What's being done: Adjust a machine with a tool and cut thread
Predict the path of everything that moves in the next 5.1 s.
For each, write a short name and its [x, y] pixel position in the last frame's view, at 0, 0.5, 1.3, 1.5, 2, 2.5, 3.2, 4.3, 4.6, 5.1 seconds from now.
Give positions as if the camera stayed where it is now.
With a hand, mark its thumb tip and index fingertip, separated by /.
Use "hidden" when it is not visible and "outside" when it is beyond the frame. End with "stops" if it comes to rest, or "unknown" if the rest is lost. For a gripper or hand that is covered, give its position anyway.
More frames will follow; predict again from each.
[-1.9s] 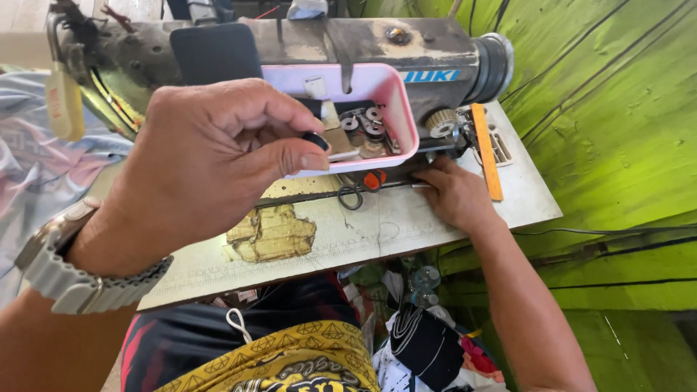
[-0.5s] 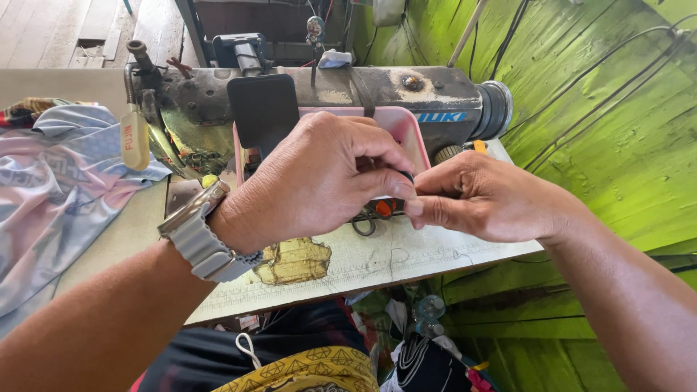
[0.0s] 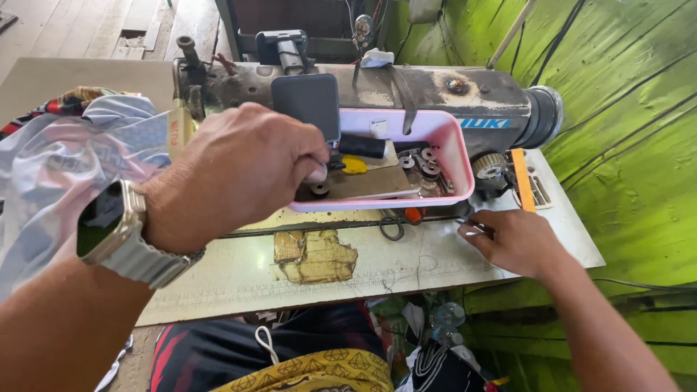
empty metal bobbin: hidden hidden hidden hidden hidden hidden hidden hidden [480, 239] [513, 261]
red and blue screwdriver: hidden hidden hidden hidden hidden [466, 240] hidden [472, 221] stops
left hand: [317, 147]/[319, 177] [346, 155]/[355, 177] [322, 199]/[300, 216] [347, 194]/[322, 227] [334, 208]/[313, 208] [394, 167]/[382, 178] [403, 164]/[391, 168] [487, 293]/[476, 274] [482, 254]/[481, 234] [517, 275]/[529, 256]
right hand: [465, 232]/[471, 227] [459, 227]/[469, 218] [463, 235]/[464, 224] [462, 235]/[464, 227] [460, 236]/[465, 228] [485, 236]/[467, 224] [440, 238]/[422, 231] [462, 249]/[449, 251] [474, 266]/[478, 290] [508, 296]/[488, 282]

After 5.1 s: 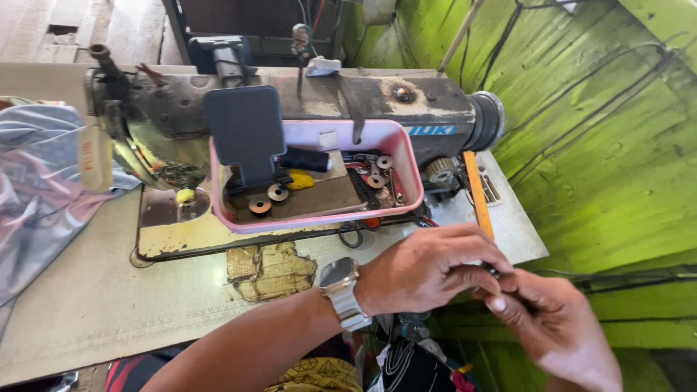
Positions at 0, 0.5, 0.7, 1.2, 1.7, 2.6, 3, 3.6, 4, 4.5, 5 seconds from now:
empty metal bobbin: [492, 272] [474, 276] [482, 282] [488, 257] [479, 250] [486, 283] [478, 279] [462, 272] [460, 283] [453, 258] [447, 236]
left hand: [497, 286]/[506, 267] [483, 298]/[489, 273] [488, 298]/[492, 273] [494, 280]/[494, 240] [482, 262]/[478, 247] [490, 295]/[488, 279] [486, 295]/[475, 277] [469, 280]/[467, 263] [469, 295]/[455, 274] [405, 342]/[405, 345] [448, 233]/[455, 232]
right hand: [487, 304]/[468, 290] [510, 267]/[498, 265] [494, 249]/[482, 247] [469, 269]/[460, 256] [454, 287]/[443, 296] [486, 248]/[469, 253] [479, 257]/[461, 261] [479, 287]/[465, 295] [493, 284]/[473, 295] [453, 332]/[448, 342] [508, 293]/[474, 271]

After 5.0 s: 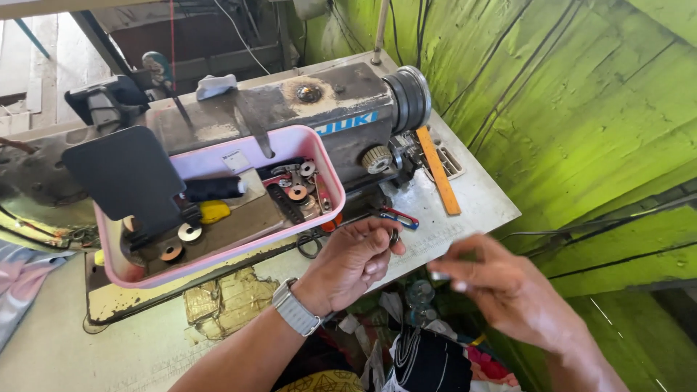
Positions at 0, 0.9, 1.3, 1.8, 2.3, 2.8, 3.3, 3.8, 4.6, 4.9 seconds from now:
empty metal bobbin: [393, 236] [390, 226] [396, 237] [401, 229] [407, 202] [424, 181] [406, 175] [397, 163] stops
small thin metal tool: [440, 277] [459, 261] [450, 268] [443, 233] [413, 196] [416, 174] [399, 169] [396, 144] [399, 150] [396, 151]
left hand: [388, 236]/[398, 232] [391, 231]/[390, 214] [392, 241]/[395, 228] [397, 224]/[403, 216] [405, 200]/[408, 188] [398, 239]/[388, 193] [412, 182]/[412, 176] [404, 181]/[415, 181] [395, 206]/[403, 215] [390, 207]/[400, 216]
right hand: [467, 282]/[426, 269] [452, 275]/[457, 278] [456, 276]/[425, 229] [460, 236]/[433, 229] [421, 202]/[414, 196] [437, 181]/[430, 170] [418, 166]/[409, 164] [411, 135]/[412, 131] [411, 135]/[407, 144] [408, 137]/[402, 146]

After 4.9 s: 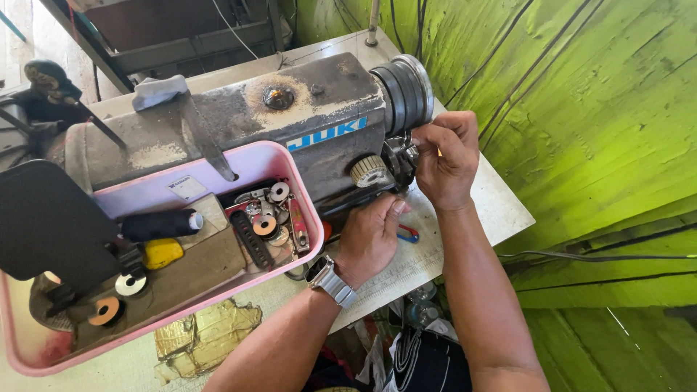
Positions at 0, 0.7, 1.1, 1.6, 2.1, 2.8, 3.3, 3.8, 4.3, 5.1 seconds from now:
left hand: [399, 200]/[410, 209] [395, 203]/[407, 208] [393, 205]/[406, 210] [392, 206]/[404, 209] [390, 206]/[402, 209] [392, 207]/[398, 205] [405, 229]/[406, 221] [394, 222]/[391, 233] [396, 220]/[393, 230] [393, 220]/[395, 221]
right hand: [420, 125]/[414, 135] [414, 132]/[410, 141] [413, 134]/[409, 141] [414, 133]/[409, 142] [413, 134]/[408, 143] [412, 135]/[407, 142] [414, 135]/[412, 143] [415, 136]/[413, 144] [409, 138]/[410, 146] [408, 136]/[408, 146]

